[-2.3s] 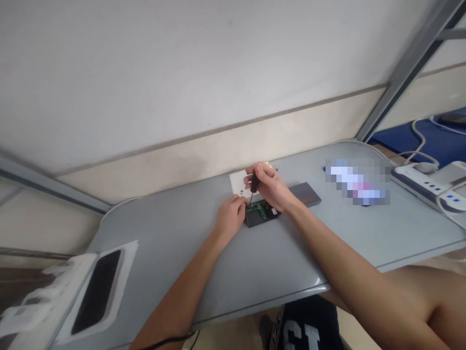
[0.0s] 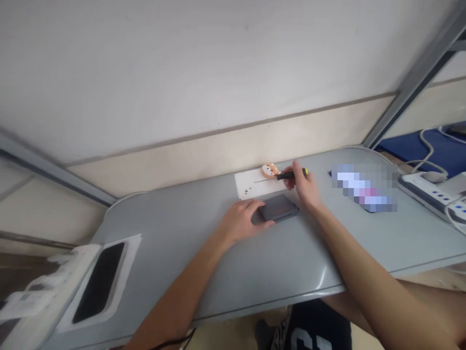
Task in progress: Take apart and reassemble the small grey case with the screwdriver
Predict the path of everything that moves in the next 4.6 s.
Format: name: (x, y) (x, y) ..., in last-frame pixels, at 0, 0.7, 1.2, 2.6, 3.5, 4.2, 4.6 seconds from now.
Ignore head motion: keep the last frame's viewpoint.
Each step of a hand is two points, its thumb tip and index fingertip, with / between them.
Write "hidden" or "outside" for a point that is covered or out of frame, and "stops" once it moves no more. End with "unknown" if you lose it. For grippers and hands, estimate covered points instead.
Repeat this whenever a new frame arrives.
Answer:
black and yellow screwdriver: (284, 176) (275, 182) (285, 181) (274, 184) (272, 185) (290, 179) (303, 181)
grey case cover: (279, 208) (268, 202) (268, 202) (267, 202) (267, 203) (268, 202) (260, 204)
grey case base with green circuit board: (277, 211) (268, 205) (269, 207) (268, 208) (267, 208) (269, 208) (260, 210)
left hand: (273, 222)/(266, 206) (254, 201)/(253, 216) (239, 194)/(247, 198) (247, 213)/(258, 212) (239, 199)/(246, 190) (258, 206)/(261, 196) (253, 207)/(259, 201)
right hand: (297, 159)/(283, 174) (282, 170)/(275, 182) (295, 164)/(286, 178) (280, 174)/(275, 183) (277, 174)/(272, 184) (301, 162)/(291, 176) (314, 160)/(309, 175)

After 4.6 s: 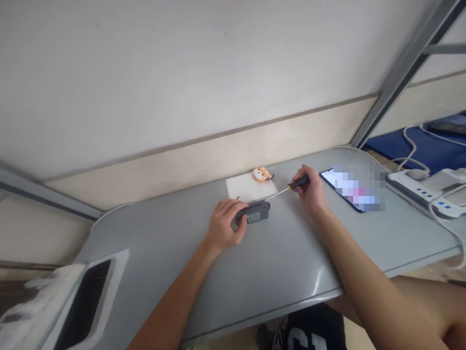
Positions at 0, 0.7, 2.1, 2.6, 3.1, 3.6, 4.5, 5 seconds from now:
black and yellow screwdriver: (293, 186) (292, 186) (289, 183) (268, 189) (263, 191) (268, 187) stops
grey case cover: (252, 211) (261, 209) (253, 209) (264, 219) (263, 221) (265, 211) stops
grey case base with green circuit board: (253, 217) (262, 214) (254, 216) (264, 219) (263, 221) (265, 213) stops
left hand: (245, 215)/(250, 209) (255, 216)/(264, 205) (246, 216)/(248, 209) (252, 211)/(253, 209) (256, 240)/(260, 213) (255, 214)/(256, 221) (240, 203)/(241, 204) (241, 204)/(241, 205)
right hand: (303, 164)/(299, 179) (298, 167)/(295, 181) (298, 167)/(293, 179) (272, 177)/(268, 187) (267, 183)/(262, 191) (274, 176)/(267, 185) stops

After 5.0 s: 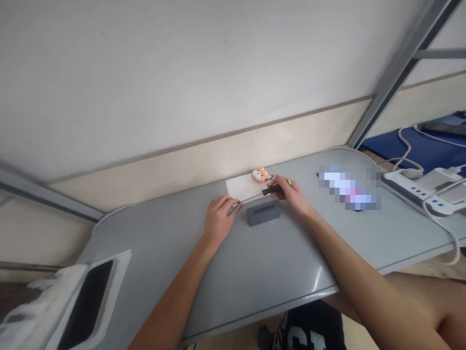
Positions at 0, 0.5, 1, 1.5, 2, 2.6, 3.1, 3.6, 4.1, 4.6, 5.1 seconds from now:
black and yellow screwdriver: (268, 191) (283, 188) (279, 190) (281, 188) (280, 189) (277, 190) (277, 190) (298, 184) (306, 186) (307, 186) (293, 183)
left hand: (241, 204)/(241, 205) (240, 205)/(242, 206) (246, 211)/(250, 211) (245, 211)/(250, 212) (244, 207)/(246, 206) (245, 208)/(248, 207) (247, 209)/(250, 205) (232, 199)/(247, 194) (256, 221)/(254, 214) stops
right hand: (275, 175)/(269, 188) (289, 169)/(284, 184) (285, 170)/(280, 186) (288, 170)/(282, 185) (287, 171)/(282, 184) (285, 171)/(279, 185) (284, 171)/(279, 185) (312, 163)/(304, 177) (320, 163)/(313, 179) (322, 164)/(315, 178) (292, 167)/(294, 176)

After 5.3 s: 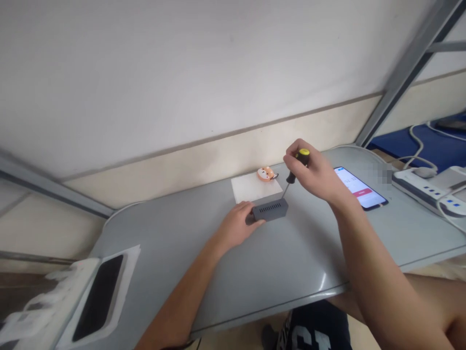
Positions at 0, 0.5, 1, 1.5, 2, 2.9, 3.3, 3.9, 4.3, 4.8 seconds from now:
black and yellow screwdriver: (292, 177) (294, 177) (293, 181) (290, 184) (297, 190) (316, 213) (317, 215) (317, 215) (321, 216) (296, 221)
left hand: (264, 221)/(259, 215) (262, 220)/(259, 207) (262, 219)/(256, 210) (261, 217)/(256, 210) (257, 206)/(253, 206) (255, 203)/(254, 203) (255, 204)/(257, 204) (263, 215)/(268, 209) stops
right hand: (285, 159)/(291, 165) (304, 155)/(294, 167) (302, 161)/(291, 172) (295, 164)/(289, 176) (308, 172)/(301, 181) (329, 202)/(324, 207) (332, 202)/(325, 208) (332, 203)/(327, 208) (336, 203)/(330, 208) (305, 212)/(301, 214)

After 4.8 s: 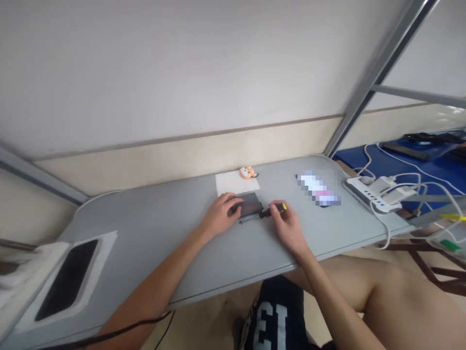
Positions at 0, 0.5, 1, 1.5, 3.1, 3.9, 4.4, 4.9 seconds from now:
black and yellow screwdriver: (266, 213) (266, 212) (272, 211) (272, 210) (287, 201) (277, 206) stops
grey case cover: (248, 204) (247, 205) (249, 204) (247, 206) (245, 208) (238, 217) stops
grey case base with green circuit board: (248, 206) (247, 207) (249, 206) (247, 208) (245, 210) (238, 219) stops
left hand: (239, 207)/(244, 203) (238, 209)/(244, 208) (237, 219)/(246, 215) (243, 221)/(246, 217) (229, 210)/(240, 210) (239, 228)/(242, 229) (235, 215)/(244, 214) (229, 211)/(241, 217)
right hand: (273, 205)/(271, 208) (274, 203)/(272, 208) (280, 201)/(277, 207) (281, 200)/(277, 207) (299, 199)/(296, 201) (289, 199)/(284, 204) (287, 198)/(283, 204) (284, 199)/(280, 205)

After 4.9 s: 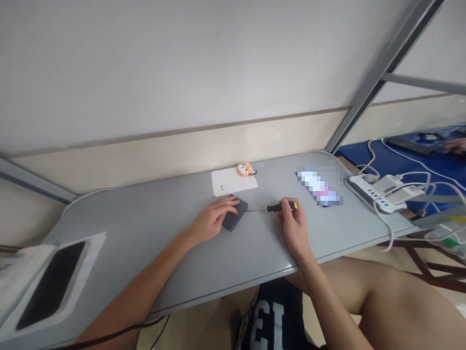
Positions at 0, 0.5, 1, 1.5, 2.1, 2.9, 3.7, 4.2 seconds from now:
black and yellow screwdriver: (273, 208) (264, 219) (266, 217) (269, 214) (275, 209) (276, 209) (294, 205) (281, 203)
grey case cover: (234, 214) (238, 212) (236, 211) (235, 209) (229, 211) (229, 211) (265, 212) (270, 214)
grey case base with green circuit board: (234, 216) (238, 214) (236, 213) (235, 211) (229, 213) (229, 213) (263, 211) (264, 212)
left hand: (224, 211)/(237, 217) (232, 215)/(242, 212) (230, 215)/(238, 216) (238, 224)/(240, 224) (226, 184)/(224, 186) (227, 198)/(231, 195) (272, 230)/(263, 219) (248, 215)/(256, 206)
right hand: (283, 200)/(279, 204) (272, 207)/(270, 213) (276, 206)/(273, 211) (280, 203)/(275, 208) (288, 198)/(281, 204) (288, 199)/(281, 206) (312, 201)/(305, 204) (299, 204)/(291, 200)

